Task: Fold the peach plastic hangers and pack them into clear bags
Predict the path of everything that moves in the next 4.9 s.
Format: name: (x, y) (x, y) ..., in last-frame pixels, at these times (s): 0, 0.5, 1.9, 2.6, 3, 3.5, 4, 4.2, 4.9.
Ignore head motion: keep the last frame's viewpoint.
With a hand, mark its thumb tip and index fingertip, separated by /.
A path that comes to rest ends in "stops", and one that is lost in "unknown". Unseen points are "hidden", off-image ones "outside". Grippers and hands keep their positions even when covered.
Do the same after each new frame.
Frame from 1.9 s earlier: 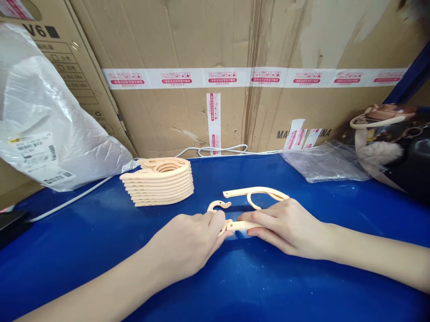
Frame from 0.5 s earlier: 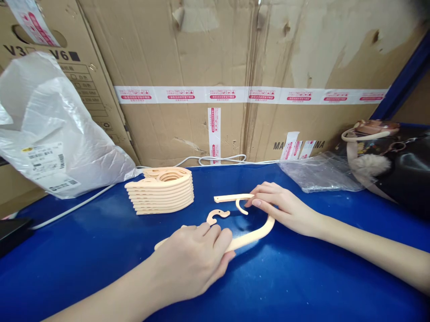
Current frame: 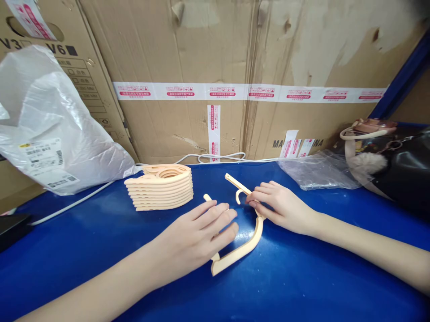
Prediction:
peach folding plastic hanger: (243, 224) (240, 224) (243, 237) (250, 252) (243, 253) (227, 248) (219, 222) (220, 221) (216, 222)
small peach hanger hook piece: (213, 211) (213, 211) (213, 211) (210, 213) (231, 190) (280, 187) (250, 212) (255, 223) (256, 201)
left hand: (223, 233)/(235, 228) (223, 227)/(222, 227) (231, 259)/(244, 249) (220, 268)/(240, 266) (223, 230)/(227, 233) (220, 231)/(216, 230) (217, 212)/(215, 220) (215, 210)/(213, 215) (208, 212)/(211, 216)
right hand: (253, 204)/(248, 208) (250, 204)/(245, 209) (247, 226)/(234, 212) (227, 212)/(224, 208) (248, 185)/(249, 186) (268, 167)/(265, 173) (251, 217)/(248, 218) (253, 226)/(253, 231) (255, 207)/(250, 200)

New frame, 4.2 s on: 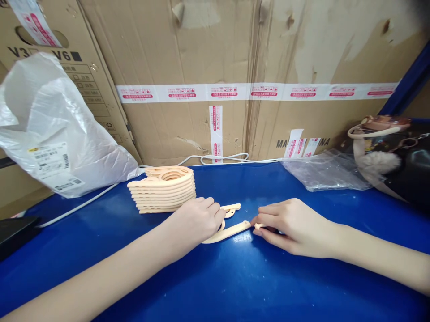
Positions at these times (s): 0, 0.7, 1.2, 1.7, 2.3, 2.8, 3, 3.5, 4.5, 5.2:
small peach hanger hook piece: (259, 226) (260, 203) (258, 201) (258, 201) (257, 211) (262, 218) (262, 220) (263, 226) (263, 221) (262, 225)
left hand: (218, 212)/(216, 218) (211, 215)/(214, 218) (208, 212)/(211, 218) (227, 217)/(227, 213) (239, 239)/(235, 237) (239, 233)/(237, 232) (239, 233)/(236, 234) (238, 235)/(237, 236) (241, 236)/(239, 233) (241, 237)/(240, 232)
right hand: (258, 230)/(257, 234) (259, 209)/(254, 202) (260, 203)/(256, 205) (259, 203)/(257, 209) (258, 214)/(253, 221) (255, 223)/(254, 230) (253, 224)/(258, 234) (256, 227)/(256, 224) (253, 226)/(263, 231) (252, 227)/(263, 237)

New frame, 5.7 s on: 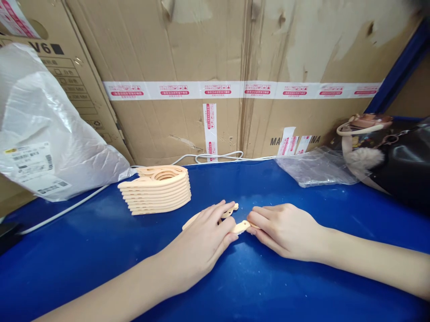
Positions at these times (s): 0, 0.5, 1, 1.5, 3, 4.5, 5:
peach folding plastic hanger: (225, 220) (226, 221) (223, 229) (223, 229) (235, 247) (238, 212) (238, 214)
small peach hanger hook piece: (256, 227) (259, 229) (264, 238) (242, 217) (244, 242) (230, 197) (230, 198)
left hand: (236, 236)/(236, 234) (235, 236)/(235, 237) (227, 229)/(230, 236) (218, 228)/(231, 217) (215, 234)/(245, 218) (231, 236)/(234, 196) (232, 240)/(233, 196)
right hand: (251, 228)/(257, 232) (251, 231)/(257, 233) (261, 246)/(257, 242) (262, 240)/(252, 244) (257, 220)/(244, 226) (255, 206)/(256, 216) (255, 207)/(253, 218)

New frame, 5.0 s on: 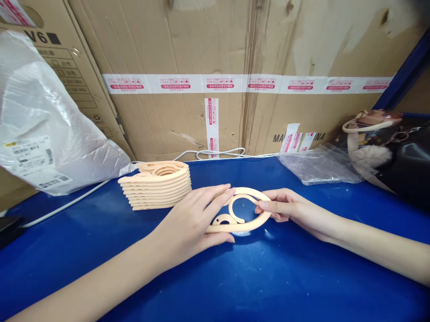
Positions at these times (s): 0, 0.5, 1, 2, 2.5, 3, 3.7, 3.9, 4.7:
peach folding plastic hanger: (240, 211) (187, 148) (158, 164) (160, 167) (159, 167) (155, 167) stops
small peach hanger hook piece: (232, 195) (177, 140) hidden hidden hidden hidden hidden hidden hidden
left hand: (234, 237)/(235, 193) (179, 171)/(185, 137) (154, 167)/(157, 150) (153, 173)/(158, 155) (143, 175)/(147, 142) (125, 137)/(130, 136) (132, 181)/(129, 176) (127, 156)/(128, 155) (140, 164)/(141, 159)
right hand: (257, 204)/(254, 215) (257, 216)/(242, 201) (254, 231)/(238, 206) stops

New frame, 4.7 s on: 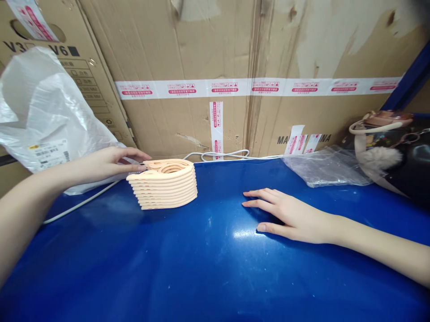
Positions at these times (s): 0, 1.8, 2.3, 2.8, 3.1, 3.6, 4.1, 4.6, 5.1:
clear plastic bag: (325, 167) hidden (323, 165) (283, 225) (284, 226) (282, 229) (286, 227) (274, 232) (273, 243)
left hand: (150, 166)/(150, 161) (234, 222)/(233, 199) (233, 223)/(233, 200) (208, 198)/(216, 191) (207, 198)/(208, 203) (207, 201)/(206, 205) (218, 206)/(230, 199) (221, 227)/(238, 215) (228, 232)/(235, 214)

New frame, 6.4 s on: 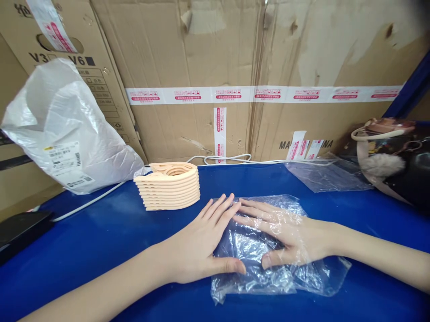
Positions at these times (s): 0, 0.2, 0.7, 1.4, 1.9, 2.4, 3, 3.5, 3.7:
peach folding plastic hanger: (168, 171) (168, 171) (168, 171) (168, 171) (168, 171) (169, 169) (244, 208) (245, 216) (247, 218)
clear plastic bag: (272, 246) (272, 245) (273, 246) (263, 235) (258, 239) (259, 248) stops
left hand: (244, 273)/(242, 204) (251, 284)/(247, 206) (251, 282)/(247, 206) (239, 261)/(237, 199) (180, 180)/(187, 138) (163, 173)/(173, 154) (242, 231)/(247, 182) (242, 244)/(243, 189) (245, 247)/(244, 192)
right hand: (263, 268)/(234, 217) (264, 271)/(234, 216) (264, 269)/(235, 211) (297, 263)/(261, 213) (297, 226)/(274, 218) (300, 204)/(283, 204) (262, 201)/(260, 211) (263, 210)/(252, 214) (268, 224)/(253, 193)

